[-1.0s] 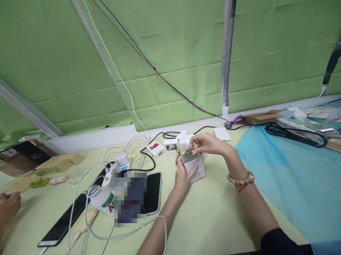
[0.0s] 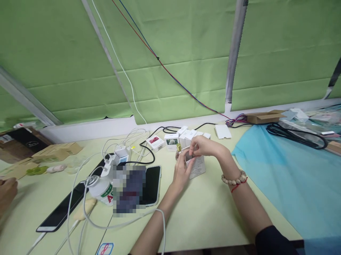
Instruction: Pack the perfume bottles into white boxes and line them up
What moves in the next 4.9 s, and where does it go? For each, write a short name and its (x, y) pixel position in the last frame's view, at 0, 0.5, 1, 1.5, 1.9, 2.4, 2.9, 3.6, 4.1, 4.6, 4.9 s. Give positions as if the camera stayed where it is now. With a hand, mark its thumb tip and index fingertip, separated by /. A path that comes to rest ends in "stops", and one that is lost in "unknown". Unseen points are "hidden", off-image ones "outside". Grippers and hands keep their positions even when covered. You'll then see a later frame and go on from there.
left hand: (193, 159)/(191, 150) (193, 162)/(188, 155) (191, 160)/(190, 152) (190, 159)/(188, 149) (190, 158)/(190, 152) (188, 156)/(191, 156) (191, 158)/(193, 156) (191, 159)/(193, 154) (190, 158)/(188, 154) (193, 160)/(192, 157) (194, 161)/(195, 159)
right hand: (196, 155)/(191, 157) (203, 149)/(196, 151) (197, 151)/(191, 144) (201, 148)/(198, 149) (198, 152)/(197, 149) (207, 159)/(202, 150) (204, 160)/(205, 158) (201, 160)/(204, 159) (199, 153)/(204, 156) (196, 156)/(199, 155) (199, 153)/(198, 158)

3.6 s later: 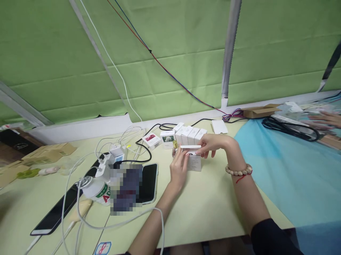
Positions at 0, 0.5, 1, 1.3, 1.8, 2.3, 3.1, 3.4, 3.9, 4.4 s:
left hand: (187, 156)/(189, 151) (186, 155)/(184, 151) (189, 157)/(188, 154) (190, 158)/(191, 155) (192, 158)/(189, 155) (194, 160)/(186, 153) (198, 161)/(191, 157) (197, 161)/(190, 150) (198, 161)/(188, 148) (201, 164)/(180, 147)
right hand: (197, 157)/(200, 156) (195, 149)/(200, 152) (192, 153)/(195, 152) (195, 150)/(194, 154) (193, 151)/(192, 155) (193, 157)/(188, 152) (192, 158)/(187, 152) (193, 158)/(189, 153) (189, 157)/(191, 153) (188, 155)/(193, 155)

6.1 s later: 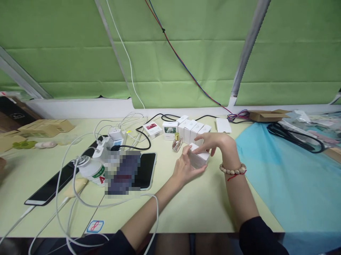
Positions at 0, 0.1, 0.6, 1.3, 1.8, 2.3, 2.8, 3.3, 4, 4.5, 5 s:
white perfume box: (199, 156) (202, 160) (210, 161) (209, 159) (215, 147) (209, 142) (208, 140) (212, 132) (215, 135) stops
white perfume box: (223, 125) (223, 125) (223, 125) (223, 125) (223, 125) (223, 125) (223, 125) (223, 125) (223, 125) (224, 120) (231, 117)
left hand: (205, 166)/(191, 147) (208, 169)/(193, 148) (211, 177)/(198, 147) (201, 165)/(203, 158) (206, 170)/(209, 160) (207, 171)/(207, 161) (206, 171)/(207, 161) (205, 170)/(206, 161) (204, 169)/(206, 161) (203, 172)/(205, 162) (199, 162)/(192, 145)
right hand: (192, 154)/(196, 140) (192, 151)/(195, 139) (202, 152)/(204, 142) (207, 144)/(207, 146) (216, 133)/(218, 136) (212, 130)/(214, 131) (209, 131)/(211, 131) (209, 129)/(209, 130) (221, 129)/(221, 127) (227, 120)/(226, 120) (245, 108)/(236, 105)

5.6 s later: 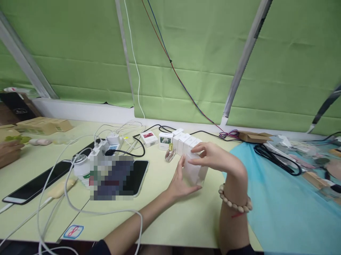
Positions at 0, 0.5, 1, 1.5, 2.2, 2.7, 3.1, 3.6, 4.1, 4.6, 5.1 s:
white perfume box: (196, 170) (184, 174) (184, 176) (185, 178) (184, 175) (184, 179) (184, 181) stops
left hand: (200, 187)/(182, 155) (184, 161)/(190, 160) (181, 157)/(197, 163) (184, 158)/(198, 167) (184, 163)/(190, 157) (178, 158)/(190, 160) stops

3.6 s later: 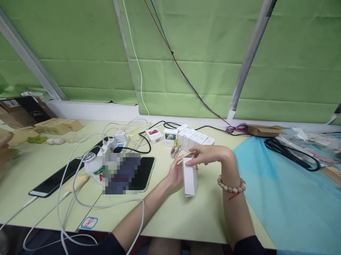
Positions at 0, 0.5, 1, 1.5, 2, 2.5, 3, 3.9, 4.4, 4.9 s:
white perfume box: (190, 177) (190, 177) (189, 178) (190, 178) (190, 177) (190, 178) (190, 178) (192, 159) (191, 154) (188, 153)
left hand: (185, 154)/(196, 156) (184, 153)/(195, 156) (185, 153)/(195, 157) (184, 153)/(195, 156) (187, 155)/(195, 156) (185, 158)/(193, 159) (183, 157)/(192, 158) (182, 152)/(195, 155) (183, 151)/(197, 155) (198, 165)/(195, 157)
right hand: (186, 164)/(188, 155) (185, 164)/(187, 155) (186, 167)/(188, 158) (189, 168)/(189, 159) (187, 168)/(188, 161) (186, 169)/(188, 160) (187, 170)/(186, 160) (186, 154)/(190, 144) (187, 161)/(186, 143) (185, 163)/(186, 146)

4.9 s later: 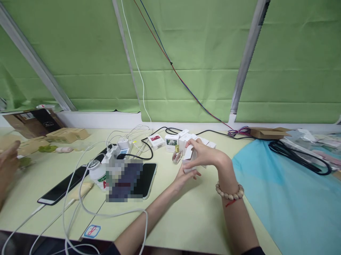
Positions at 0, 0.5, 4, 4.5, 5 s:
white perfume box: (189, 159) (186, 161) (208, 154) (195, 186) (194, 207)
white cardboard box insert: hidden hidden hidden (169, 207) (177, 207)
left hand: (199, 171)/(196, 162) (198, 178)/(195, 171) unknown
right hand: (185, 169)/(187, 151) (185, 176)/(177, 147) (230, 163)/(219, 150) (205, 167)/(201, 172) (186, 237)/(190, 183)

